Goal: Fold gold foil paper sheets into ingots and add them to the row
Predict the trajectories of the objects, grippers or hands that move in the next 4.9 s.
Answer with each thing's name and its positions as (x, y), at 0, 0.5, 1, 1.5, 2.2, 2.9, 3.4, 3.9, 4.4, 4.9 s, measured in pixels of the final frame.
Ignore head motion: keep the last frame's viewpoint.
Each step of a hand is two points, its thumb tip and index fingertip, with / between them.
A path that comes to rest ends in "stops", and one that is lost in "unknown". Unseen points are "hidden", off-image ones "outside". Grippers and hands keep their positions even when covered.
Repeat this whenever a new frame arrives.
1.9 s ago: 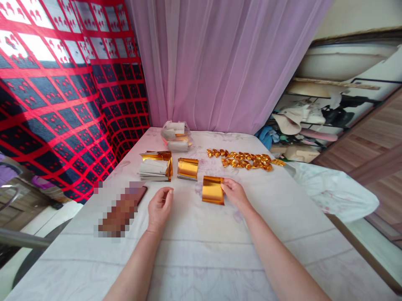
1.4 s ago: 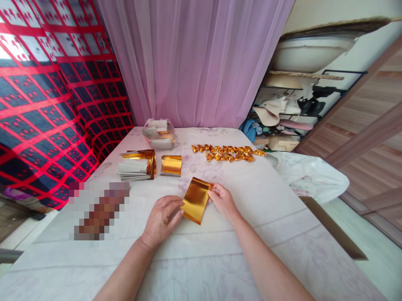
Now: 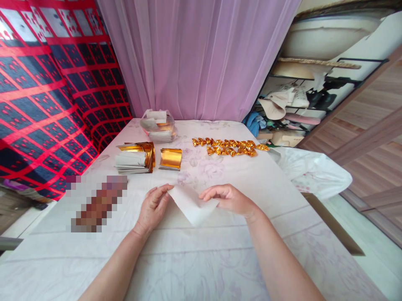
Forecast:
gold foil paper sheet: (193, 205) (193, 210) (192, 208) (191, 205) (189, 203) (190, 203) (184, 204) stops
left hand: (167, 194)/(172, 188) (175, 204)/(184, 199) (180, 215)/(195, 209) (179, 211)/(190, 198) (190, 221)/(193, 205) (188, 215)/(191, 205) (174, 200)/(173, 198) (174, 200)/(174, 202) stops
right hand: (210, 203)/(204, 202) (208, 211)/(197, 215) (201, 204)/(203, 212) (199, 200)/(201, 206) (197, 196)/(192, 189) (197, 196)/(194, 195) (192, 199)/(189, 196) (192, 200)/(192, 199) (192, 197)/(193, 200) (193, 197)/(193, 200)

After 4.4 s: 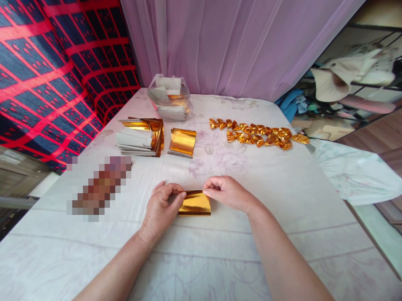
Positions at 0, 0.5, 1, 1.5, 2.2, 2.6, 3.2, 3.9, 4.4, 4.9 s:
left hand: (182, 193)/(182, 195) (183, 192)/(183, 195) (182, 191)/(182, 195) (182, 191)/(182, 196) (183, 190)/(184, 191) (185, 189)/(185, 192) (186, 189)/(188, 190) (190, 196)/(188, 191) (191, 197)/(188, 191) (192, 199)/(188, 189)
right hand: (205, 192)/(205, 195) (206, 192)/(205, 195) (205, 192)/(205, 195) (207, 192)/(205, 195) (207, 190)/(205, 194) (209, 187)/(207, 192) (210, 188)/(204, 190) (201, 192)/(201, 195) (205, 201)/(202, 196) (199, 202)/(200, 195)

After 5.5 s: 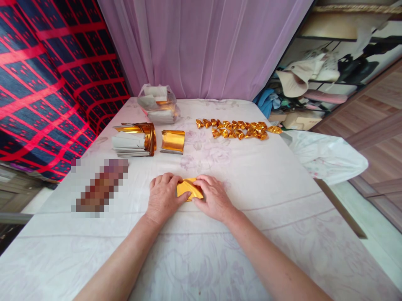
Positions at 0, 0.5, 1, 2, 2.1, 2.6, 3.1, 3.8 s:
right hand: (194, 196)/(192, 185) (196, 196)/(193, 185) (207, 197)/(195, 187) (199, 196)/(198, 199) (199, 194)/(199, 198) (198, 194)/(199, 197) (198, 193)/(199, 195) (192, 206)/(187, 195)

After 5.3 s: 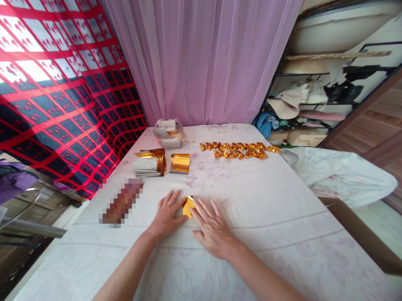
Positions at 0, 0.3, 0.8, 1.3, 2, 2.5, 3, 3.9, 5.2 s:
left hand: (183, 217)/(187, 199) (183, 216)/(186, 199) (184, 216)/(186, 198) (184, 215)/(186, 198) (187, 213)/(186, 198) (187, 214)/(186, 198) (183, 213)/(186, 203) (186, 217)/(186, 213) (185, 210)/(185, 211)
right hand: (192, 232)/(188, 209) (197, 238)/(194, 215) (192, 223)/(190, 203) (196, 219)/(197, 198) (192, 218)/(197, 198) (197, 214)/(198, 199) (210, 213)/(203, 200) (201, 220)/(200, 217) (204, 211)/(203, 214)

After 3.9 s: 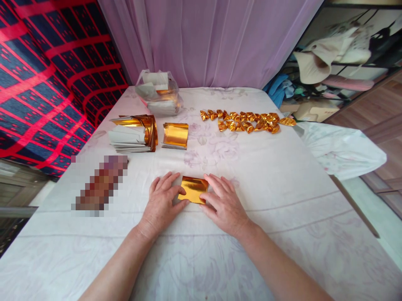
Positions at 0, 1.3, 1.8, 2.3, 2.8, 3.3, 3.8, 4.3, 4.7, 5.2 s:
left hand: (184, 199)/(184, 195) (182, 192)/(182, 193) (182, 189)/(181, 192) (183, 188)/(181, 193) (183, 187)/(180, 186) (200, 209)/(201, 195) stops
right hand: (202, 203)/(201, 200) (206, 194)/(204, 195) (206, 189)/(207, 194) (206, 188)/(208, 194) (206, 187)/(208, 194) (206, 187)/(208, 194) (206, 187)/(208, 193) (206, 187)/(208, 193) (206, 186)/(208, 190) (205, 189)/(204, 189)

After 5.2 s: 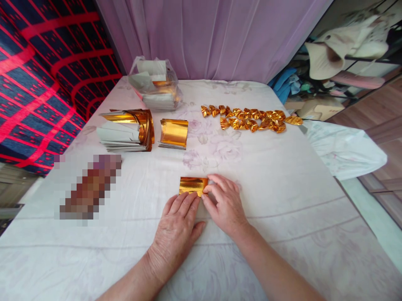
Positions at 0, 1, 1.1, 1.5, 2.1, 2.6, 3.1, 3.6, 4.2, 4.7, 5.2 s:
left hand: (202, 217)/(201, 198) (202, 218)/(201, 198) (202, 218)/(201, 198) (201, 217)/(200, 199) (202, 216)/(201, 197) (201, 216)/(201, 198) (191, 216)/(190, 198) (184, 216)/(183, 197) (192, 216)/(190, 194) stops
right hand: (205, 193)/(204, 192) (203, 193)/(204, 192) (202, 193)/(204, 191) (208, 193)/(204, 191) (205, 202)/(200, 192) (204, 209)/(202, 192) (206, 207)/(203, 192) (209, 206)/(206, 192) (202, 207)/(201, 189) (207, 208)/(205, 191) (209, 205)/(207, 187)

